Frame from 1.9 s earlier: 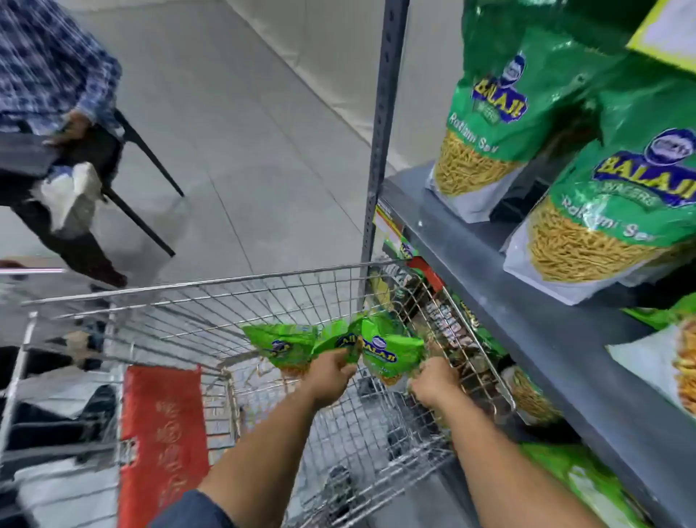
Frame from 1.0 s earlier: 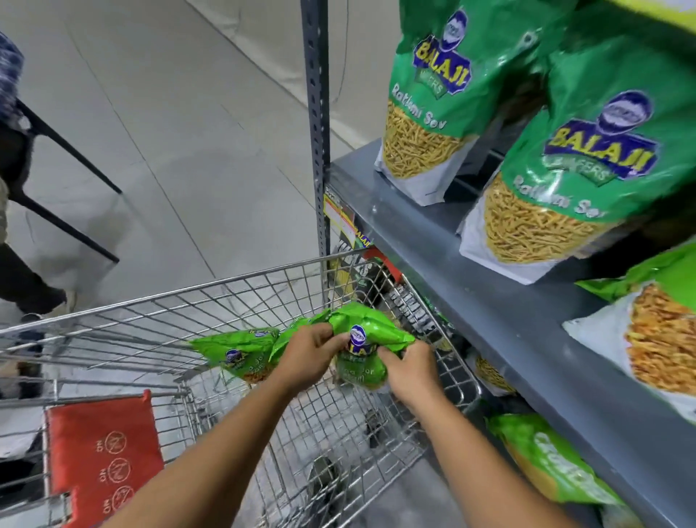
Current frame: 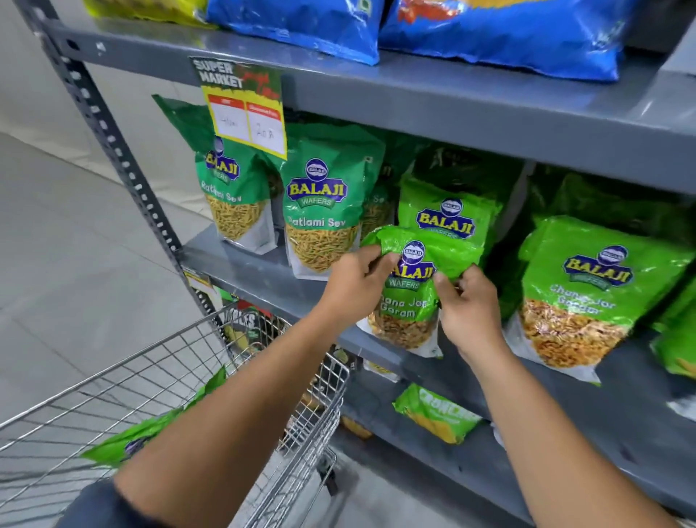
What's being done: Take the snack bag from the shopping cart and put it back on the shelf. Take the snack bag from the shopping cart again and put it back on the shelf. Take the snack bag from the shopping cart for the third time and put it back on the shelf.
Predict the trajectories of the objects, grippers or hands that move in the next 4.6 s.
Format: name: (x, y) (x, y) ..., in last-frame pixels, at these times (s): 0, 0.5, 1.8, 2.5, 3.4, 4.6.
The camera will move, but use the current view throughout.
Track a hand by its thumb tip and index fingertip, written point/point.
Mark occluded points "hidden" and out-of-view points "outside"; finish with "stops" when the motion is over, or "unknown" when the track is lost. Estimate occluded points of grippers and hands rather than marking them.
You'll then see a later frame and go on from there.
green Balaji Chana Jor Garam snack bag: (209, 389) (209, 389) (204, 405) (304, 384) (564, 345) hidden
left hand: (394, 253)/(369, 275) (359, 278)/(365, 295) (190, 426)/(198, 425) (258, 357)/(257, 374) (559, 313)/(549, 311) (63, 491)/(63, 496)
right hand: (436, 272)/(447, 285) (448, 280)/(496, 254) (221, 384)/(210, 380) (342, 350)/(352, 352) (643, 341)/(649, 333) (173, 427)/(182, 401)

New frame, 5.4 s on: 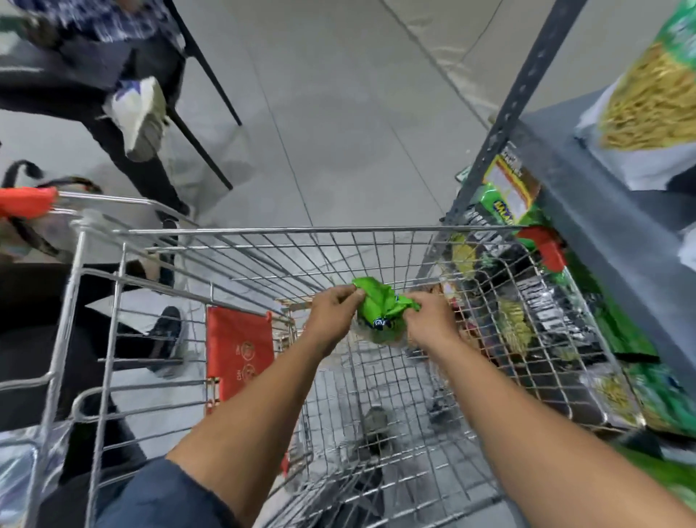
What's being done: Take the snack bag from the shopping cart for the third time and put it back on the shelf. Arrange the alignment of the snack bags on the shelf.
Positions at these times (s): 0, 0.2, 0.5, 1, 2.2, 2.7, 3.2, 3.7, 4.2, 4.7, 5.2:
green Balaji Chana Jor Garam snack bag: (381, 310) (412, 324) (588, 453) hidden hidden hidden hidden hidden hidden hidden hidden
left hand: (361, 296)/(365, 298) (403, 298)/(405, 306) (602, 387)/(570, 376) unknown
right hand: (409, 312)/(398, 299) (445, 325)/(431, 308) (621, 416)/(609, 405) unknown

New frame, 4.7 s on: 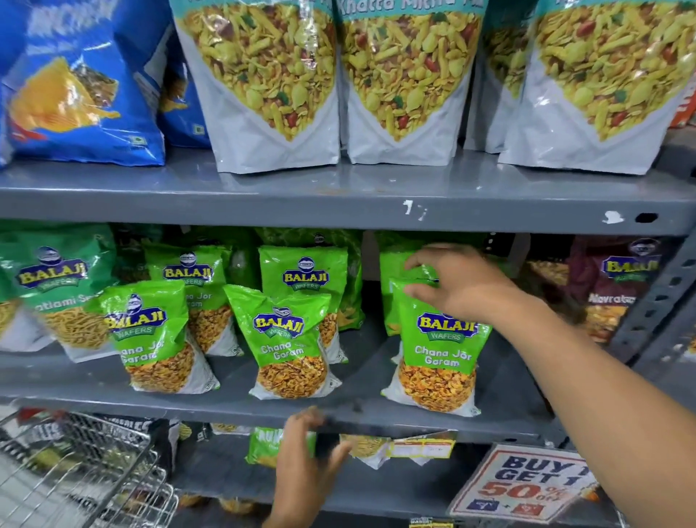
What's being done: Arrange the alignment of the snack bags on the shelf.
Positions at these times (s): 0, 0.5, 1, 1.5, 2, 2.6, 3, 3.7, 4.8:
green Balaji Chana Jor Garam snack bag: (286, 342) (281, 339) (282, 341) (280, 339) (285, 334) (247, 332) stops
green Balaji Chana Jor Garam snack bag: (438, 348) (309, 321) (309, 321) (309, 321) (309, 321) (309, 321) (309, 321) hidden hidden
left hand: (355, 449)/(326, 420) (281, 402)/(275, 372) (285, 403)/(280, 373) (281, 399)/(275, 374) (283, 397)/(277, 373) (160, 408)/(120, 364) (166, 397)/(149, 367) (162, 395)/(146, 364) (161, 395)/(146, 358)
right hand: (403, 290)/(401, 269) (311, 288)/(318, 295) (248, 279)/(259, 262) (256, 283)/(272, 269) (332, 289)/(333, 275) (163, 277)/(177, 274) (166, 278)/(177, 283) (81, 277)/(102, 284) (156, 283)/(161, 267)

